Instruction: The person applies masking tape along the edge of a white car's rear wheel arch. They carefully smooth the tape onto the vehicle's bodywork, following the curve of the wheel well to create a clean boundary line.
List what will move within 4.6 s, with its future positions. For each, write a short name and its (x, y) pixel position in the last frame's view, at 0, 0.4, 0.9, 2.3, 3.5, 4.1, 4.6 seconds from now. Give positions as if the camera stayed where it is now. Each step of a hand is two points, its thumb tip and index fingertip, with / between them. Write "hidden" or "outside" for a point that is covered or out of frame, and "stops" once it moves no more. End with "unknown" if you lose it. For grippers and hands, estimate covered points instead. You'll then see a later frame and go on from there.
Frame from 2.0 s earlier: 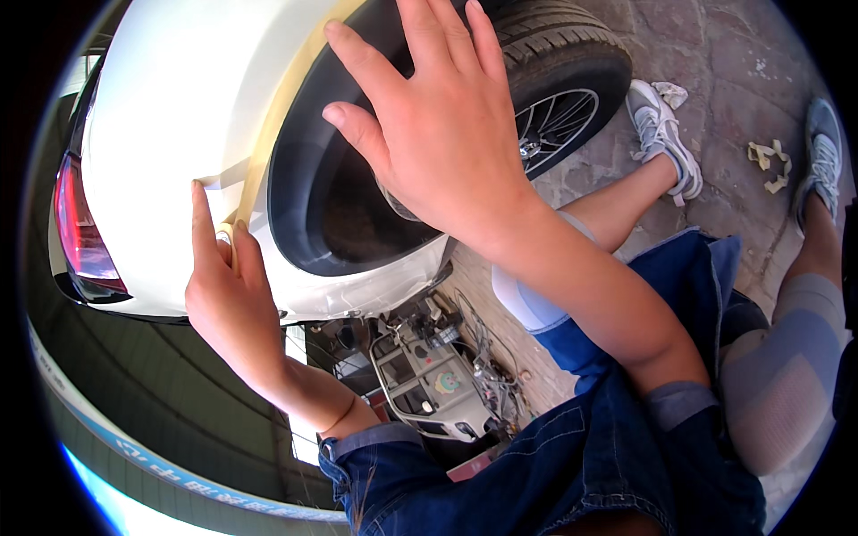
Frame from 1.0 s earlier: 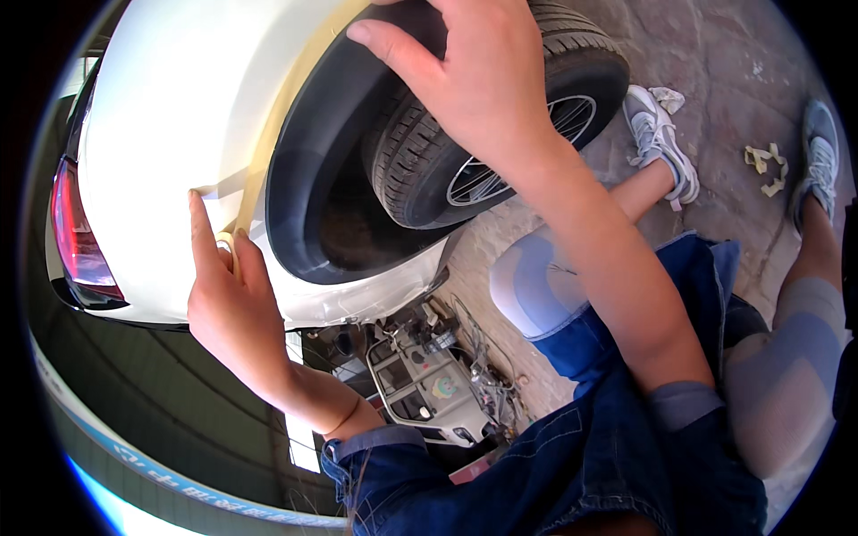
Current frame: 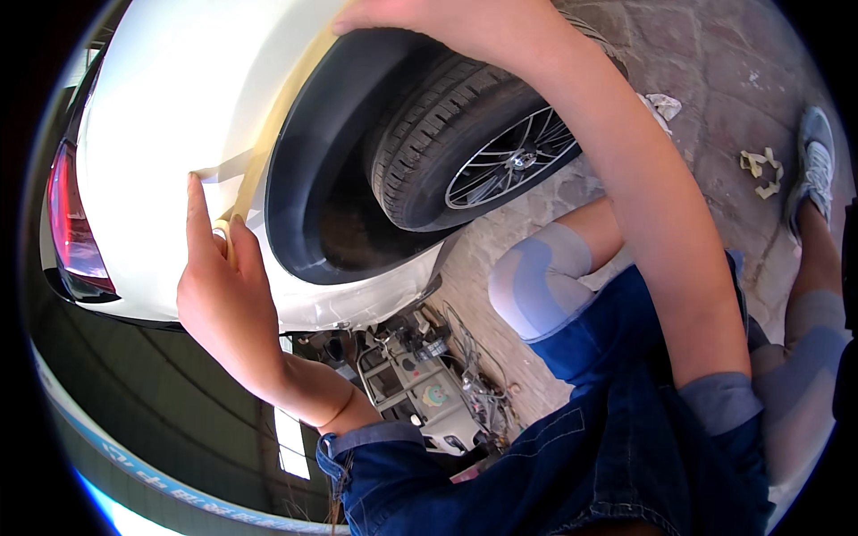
roll of yellow masking tape: (223, 243) (219, 239) (214, 238) (204, 237) (209, 239) (209, 247) (214, 266)
left hand: (227, 229)/(194, 180) (226, 225)/(191, 174) (220, 239)/(195, 183) (216, 225)/(187, 182) (223, 218)/(190, 175) (228, 227)/(194, 184) (216, 266)/(193, 226)
right hand: (354, 16)/outside outside (360, 6)/outside (335, 28)/outside (336, 17)/outside (327, 43)/(378, 1) (322, 38)/outside

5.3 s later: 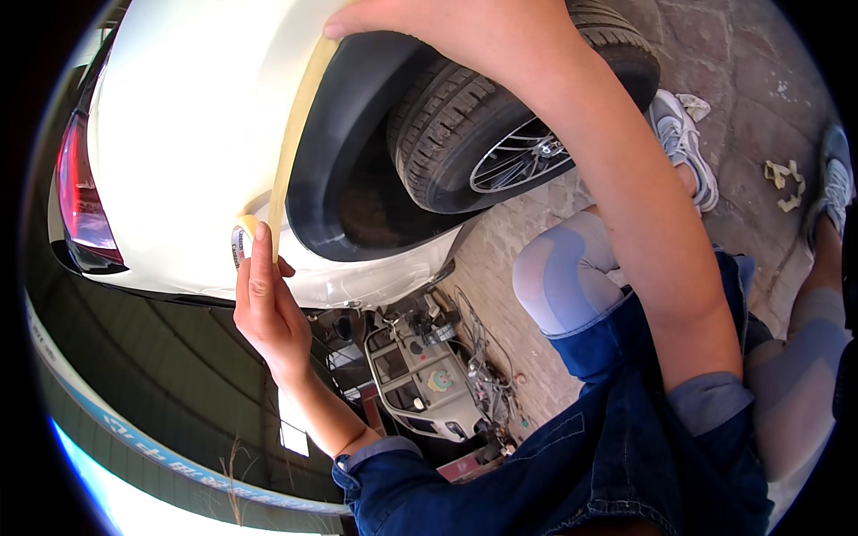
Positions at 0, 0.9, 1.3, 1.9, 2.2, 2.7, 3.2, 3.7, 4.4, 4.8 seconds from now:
left hand: (264, 265)/(257, 222) (267, 244)/(266, 183) (261, 247)/(259, 186) (263, 243)/(259, 185) (264, 250)/(264, 196) (265, 243)/(262, 184) (268, 240)/(266, 179) (272, 236)/(269, 171) (273, 240)/(274, 183) (274, 245)/(273, 187)
right hand: (357, 12)/outside (341, 21)/outside (345, 20)/outside (348, 21)/outside (347, 30)/outside (346, 15)/outside (334, 23)/outside (336, 8)/outside (309, 47)/outside outside

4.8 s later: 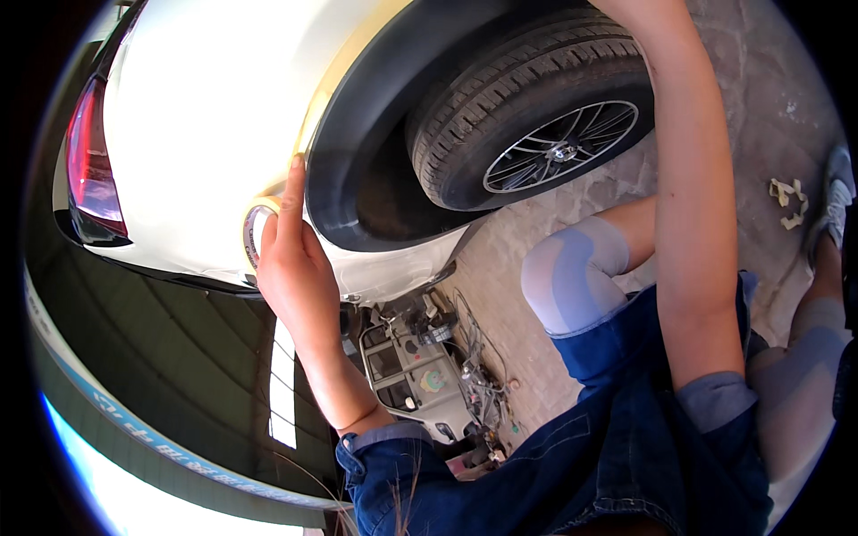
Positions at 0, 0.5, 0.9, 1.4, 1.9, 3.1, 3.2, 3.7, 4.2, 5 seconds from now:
roll of yellow masking tape: (263, 230) (275, 230) (291, 217) (265, 208) (252, 216) (266, 211) stops
left hand: (290, 223)/(295, 165) (318, 221)/(302, 157) (333, 206)/(318, 152) (299, 195)/(296, 159) (285, 202)/(282, 167) (293, 203)/(292, 151) (295, 203)/(292, 152) (296, 202)/(294, 152) (298, 196)/(297, 150) (307, 205)/(296, 155)
right hand: outside (379, 27)/outside outside (374, 30)/outside (372, 2)/outside (364, 26)/outside (365, 29)/outside (363, 27)/outside outside (365, 28)/outside

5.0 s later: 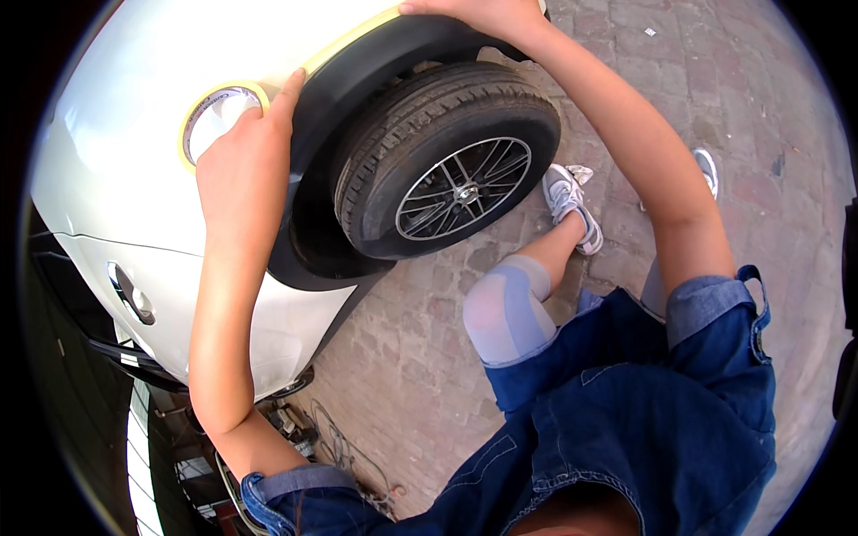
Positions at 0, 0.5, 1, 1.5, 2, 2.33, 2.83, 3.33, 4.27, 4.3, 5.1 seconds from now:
roll of yellow masking tape: (225, 126) (222, 128) (223, 128) (233, 137) (251, 159) (315, 135) (373, 134) (404, 117) (329, 141) (325, 142) (318, 170)
left hand: (264, 136)/(292, 76) (256, 142)/(293, 76) (256, 141)/(292, 79) (272, 138)/(292, 83) (300, 135)/(267, 85) (349, 98)/(285, 78) (379, 115)/(326, 114) (419, 113)/(361, 100) (333, 139)/(299, 114) (332, 141)/(297, 115) (324, 166)/(300, 133)
right hand: (413, 9)/outside (395, 15)/outside (376, 20)/outside (462, 1)/outside (394, 22)/outside (391, 21)/outside (405, 82)/(387, 26) (415, 78)/(382, 18) (381, 54)/(406, 0) (377, 56)/outside (390, 77)/(385, 24)

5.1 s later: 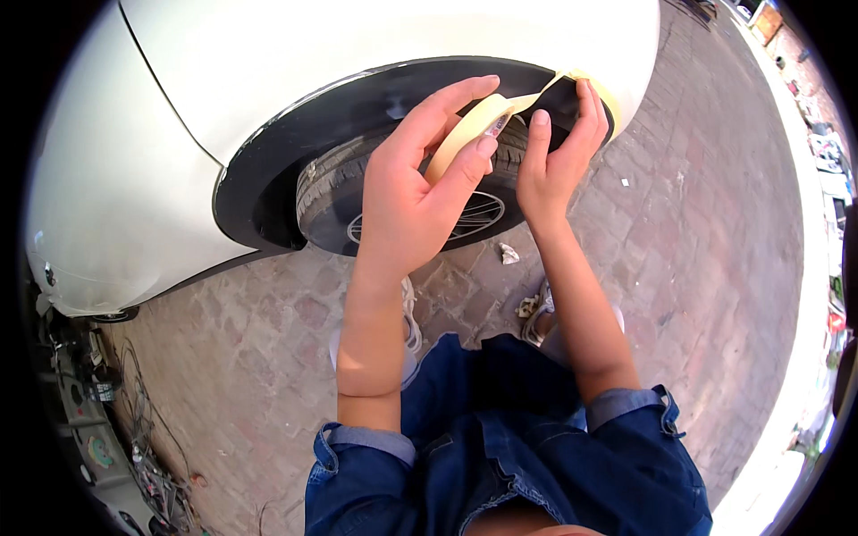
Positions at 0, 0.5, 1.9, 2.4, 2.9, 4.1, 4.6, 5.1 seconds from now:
roll of yellow masking tape: (468, 138) (469, 134) (503, 132) (519, 128) (505, 125) (448, 131) (463, 95) (432, 74)
left hand: (487, 145)/(485, 89) (445, 121)/(450, 54) (521, 130)/(483, 103) (532, 132)/(504, 99) (516, 133)/(492, 101) (444, 130)/(417, 86) (461, 108)/(425, 51) (489, 67)/(506, 17)
right hand: (538, 114)/(583, 83) (514, 121)/(525, 68) (498, 88)/(426, 47) (317, 204)/(272, 189) (314, 257)/(281, 226) (457, 136)/(457, 139) (490, 105)/(485, 123) (452, 80)/(458, 97)

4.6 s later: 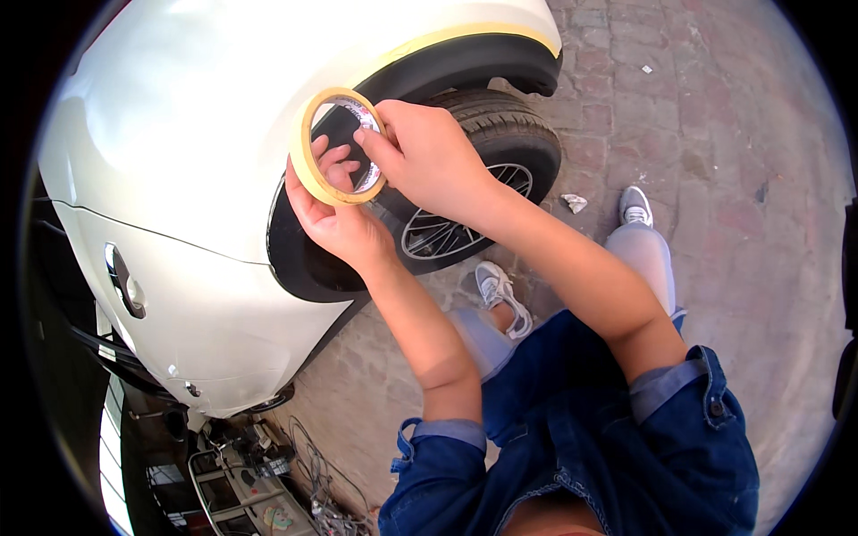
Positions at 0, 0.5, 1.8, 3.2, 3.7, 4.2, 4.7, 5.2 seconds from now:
roll of yellow masking tape: (339, 146) (311, 153) (277, 146) (299, 149) (304, 152) (289, 149) stops
left hand: (335, 160)/(298, 143) (341, 113)/(319, 76) (298, 81)/(312, 84) (321, 92)/(324, 94) (320, 95)/(322, 92) (309, 95)/(317, 92) stops
right hand: (361, 135)/(379, 144) (330, 140)/(353, 140) (411, 80)/(441, 33) (403, 86)/(429, 38) (399, 90)/(419, 44) (393, 96)/(412, 47) (394, 97)/(406, 51) (388, 101)/(397, 57)

